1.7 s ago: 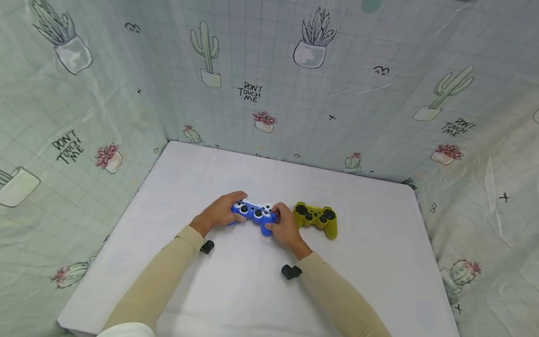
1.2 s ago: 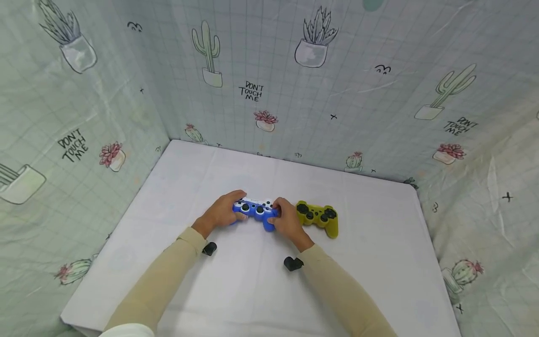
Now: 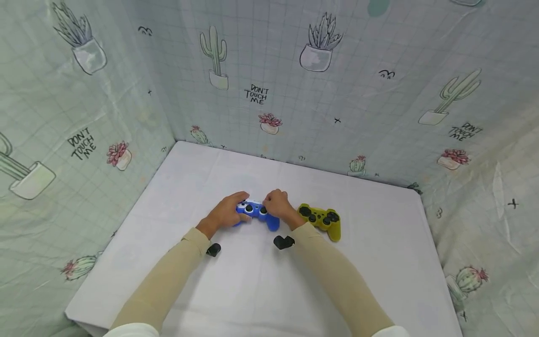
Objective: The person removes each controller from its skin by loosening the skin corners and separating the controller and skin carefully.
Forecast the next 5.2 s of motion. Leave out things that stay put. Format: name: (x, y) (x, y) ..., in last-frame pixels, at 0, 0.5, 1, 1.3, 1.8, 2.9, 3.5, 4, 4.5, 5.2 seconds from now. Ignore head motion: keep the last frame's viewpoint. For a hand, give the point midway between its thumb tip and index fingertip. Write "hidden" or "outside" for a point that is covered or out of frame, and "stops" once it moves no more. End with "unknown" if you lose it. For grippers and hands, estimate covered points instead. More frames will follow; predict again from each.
right hand: (261, 203) (263, 200) (263, 199) (264, 199) (262, 204) (259, 212) (256, 206) (249, 205) stops

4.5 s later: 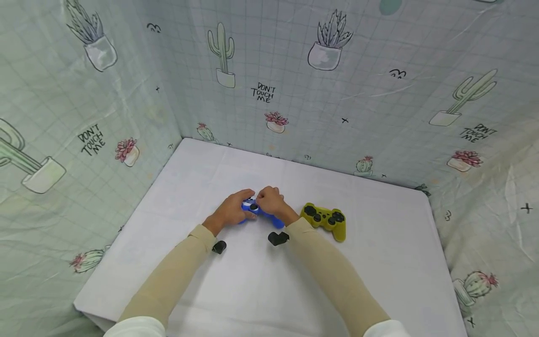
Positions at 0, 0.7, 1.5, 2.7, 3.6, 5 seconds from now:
right hand: (255, 203) (252, 207) (256, 211) (279, 212) (278, 214) (275, 214)

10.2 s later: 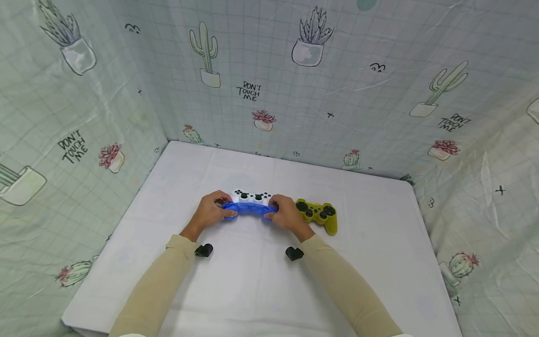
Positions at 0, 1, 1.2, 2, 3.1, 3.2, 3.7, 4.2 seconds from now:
blue silicone controller skin: (250, 209) (249, 214) (249, 212) (251, 216) (258, 222) (257, 224) stops
right hand: (265, 212) (259, 220) (260, 222) (262, 211) (267, 207) (266, 209) (264, 217) (264, 219)

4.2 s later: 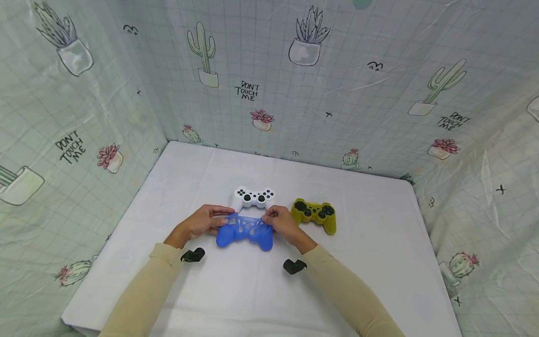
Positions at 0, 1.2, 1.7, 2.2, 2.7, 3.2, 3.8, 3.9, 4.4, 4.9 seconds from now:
blue silicone controller skin: (245, 230) (246, 232) (258, 235) stops
left hand: (229, 218) (229, 219) (228, 208) (252, 197) (273, 193) (293, 197) (307, 207) (307, 208) (308, 211) (303, 209)
right hand: (262, 219) (263, 224) (263, 212) (270, 203) (286, 197) unknown

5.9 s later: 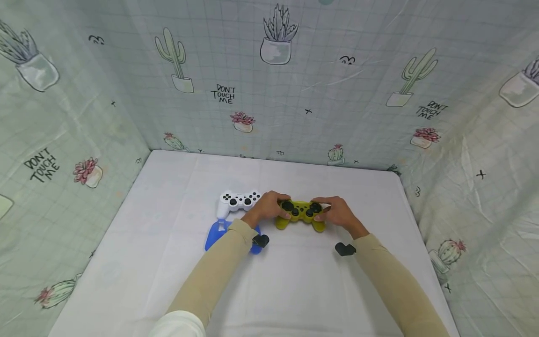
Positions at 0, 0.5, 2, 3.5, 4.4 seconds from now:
black controller in yellow skin: (302, 211) (302, 209) (309, 208) (315, 216) (318, 215)

